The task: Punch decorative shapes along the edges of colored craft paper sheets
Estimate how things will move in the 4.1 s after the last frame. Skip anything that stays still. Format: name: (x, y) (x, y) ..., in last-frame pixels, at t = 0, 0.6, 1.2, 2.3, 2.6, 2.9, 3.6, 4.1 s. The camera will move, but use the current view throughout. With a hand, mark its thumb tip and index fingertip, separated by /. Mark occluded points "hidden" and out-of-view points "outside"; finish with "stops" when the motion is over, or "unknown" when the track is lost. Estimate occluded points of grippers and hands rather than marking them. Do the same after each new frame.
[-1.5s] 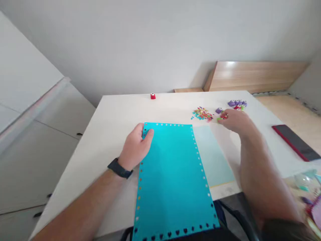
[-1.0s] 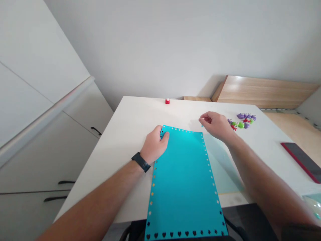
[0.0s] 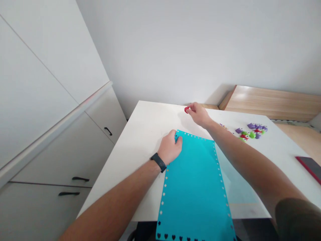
turquoise craft paper sheet with punched edges: (195, 183) (196, 182) (196, 178) stops
small red craft punch: (187, 110) (217, 131) (217, 132) (214, 134) (214, 135) stops
left hand: (181, 137)/(179, 140) (182, 135)/(180, 139) (183, 136)/(181, 138) (184, 135)/(180, 137) stops
right hand: (187, 110)/(188, 109) (214, 131)/(212, 129) (218, 130)/(213, 127) (213, 136)/(209, 130) (213, 138)/(208, 131) (213, 140)/(208, 134) (214, 140)/(209, 133) (213, 141)/(208, 136)

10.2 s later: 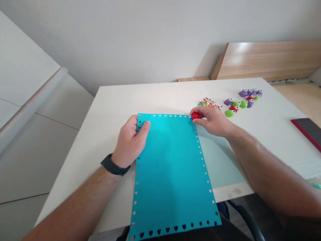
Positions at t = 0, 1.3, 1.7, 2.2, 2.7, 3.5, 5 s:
right hand: (194, 121)/(191, 117) (194, 119)/(190, 113) (192, 119)/(188, 113) (193, 116)/(189, 110) (193, 112)/(191, 110) (194, 107)/(193, 113) (193, 111)/(190, 109)

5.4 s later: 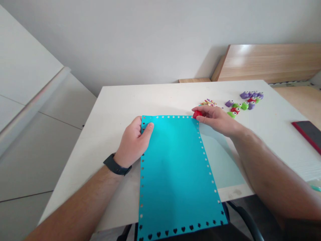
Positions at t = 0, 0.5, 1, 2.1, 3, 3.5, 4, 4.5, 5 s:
right hand: (196, 118)/(192, 112) (197, 121)/(192, 117) (197, 123)/(192, 119) (197, 117)/(192, 115) (198, 106)/(197, 116) (198, 105)/(197, 117) (197, 105)/(198, 117) (198, 105)/(197, 116) (195, 111)/(193, 116)

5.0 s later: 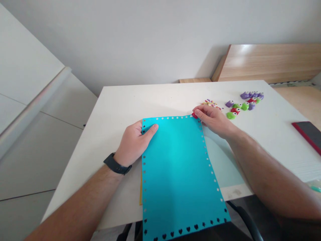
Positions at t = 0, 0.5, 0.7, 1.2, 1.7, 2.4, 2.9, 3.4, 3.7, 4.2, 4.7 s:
turquoise craft paper sheet with punched edges: (178, 169) (173, 174) (174, 174) (175, 174) (173, 174) (173, 175) (173, 175) (174, 175) (174, 175) (175, 173) (176, 172)

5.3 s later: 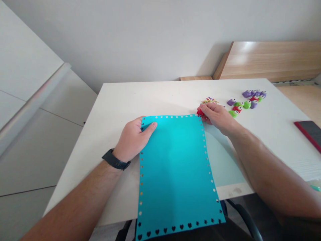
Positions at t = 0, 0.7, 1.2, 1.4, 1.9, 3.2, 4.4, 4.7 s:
left hand: (156, 124)/(155, 127) (158, 125)/(156, 127) (157, 124)/(156, 126) (154, 124)/(152, 124) (176, 122)/(173, 115) (193, 118)/(191, 118) stops
right hand: (200, 104)/(199, 114) (197, 107)/(196, 113) (198, 107)/(196, 112) (197, 108)/(196, 113) (195, 109)/(194, 114) (195, 109)/(193, 113) (201, 102)/(197, 113) (208, 96)/(201, 109)

